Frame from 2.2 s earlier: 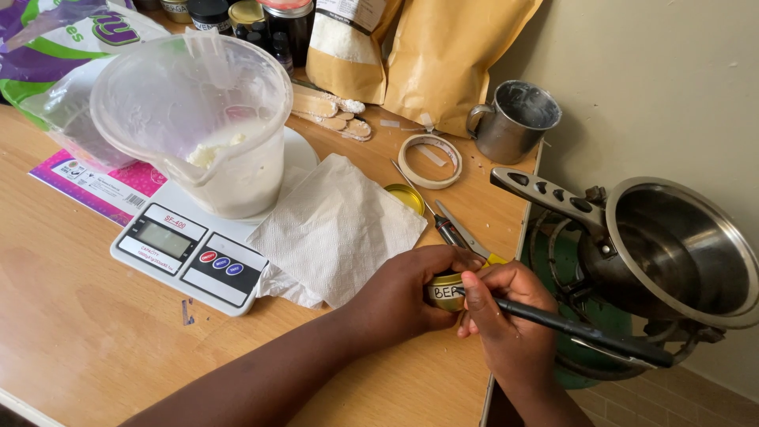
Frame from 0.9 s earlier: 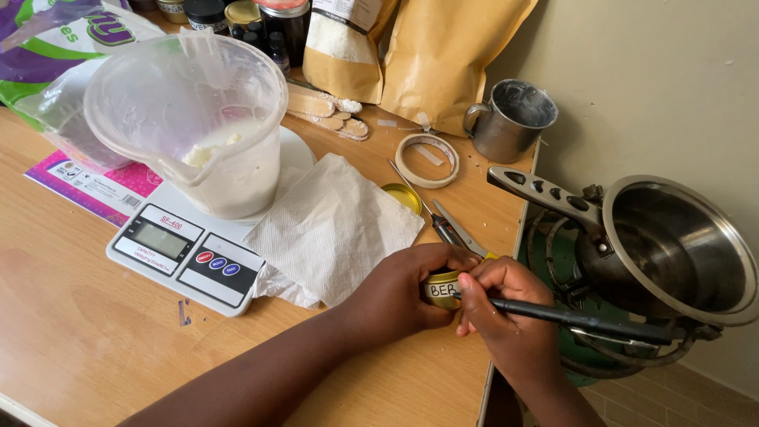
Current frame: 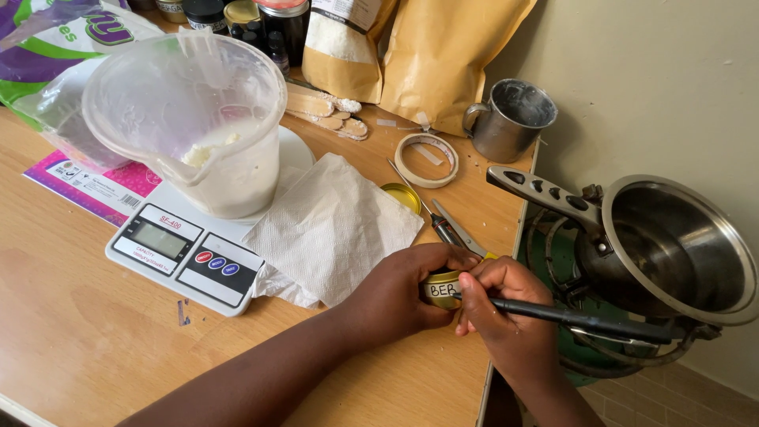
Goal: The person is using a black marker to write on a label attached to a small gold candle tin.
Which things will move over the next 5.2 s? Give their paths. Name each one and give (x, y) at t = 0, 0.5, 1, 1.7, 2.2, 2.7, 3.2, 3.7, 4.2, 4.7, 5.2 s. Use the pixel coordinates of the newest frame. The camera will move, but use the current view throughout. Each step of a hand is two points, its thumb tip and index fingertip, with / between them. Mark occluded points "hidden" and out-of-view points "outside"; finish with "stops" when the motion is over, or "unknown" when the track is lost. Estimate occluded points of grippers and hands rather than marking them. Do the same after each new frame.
right hand: (463, 279)/(477, 305) (465, 278)/(474, 300) (480, 279)/(488, 303) (469, 278)/(478, 302) (468, 277)/(476, 301) (463, 282)/(473, 301) (465, 280)/(475, 302) (480, 272)/(486, 296) (470, 278)/(479, 301) stops

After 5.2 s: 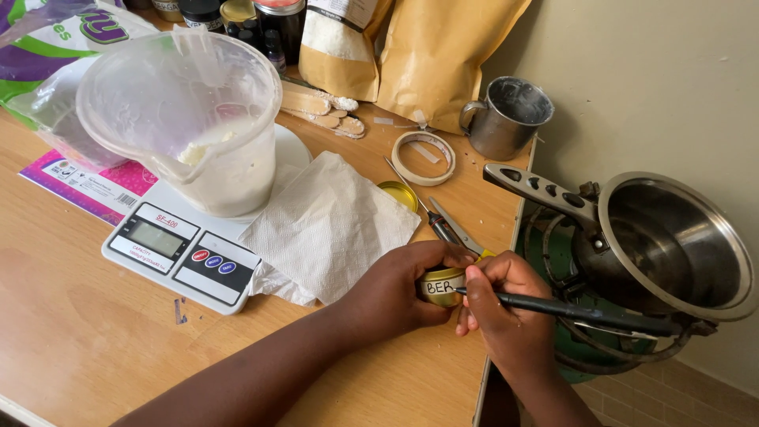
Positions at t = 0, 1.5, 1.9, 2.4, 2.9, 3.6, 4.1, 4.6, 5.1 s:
black marker pen: (568, 310) (569, 314) (569, 315) (566, 316) (572, 316) (566, 322) stops
left hand: (453, 306)/(468, 270) (443, 304)/(468, 261) (438, 301)/(471, 263) (446, 296)/(474, 258) (441, 303)/(475, 255) (443, 308)/(473, 260) (442, 307)/(479, 265) stops
right hand: (470, 271)/(482, 298) (486, 272)/(489, 297) (487, 271)/(486, 295) (486, 270)/(485, 291) (492, 267)/(490, 289) (477, 273)/(478, 297) stops

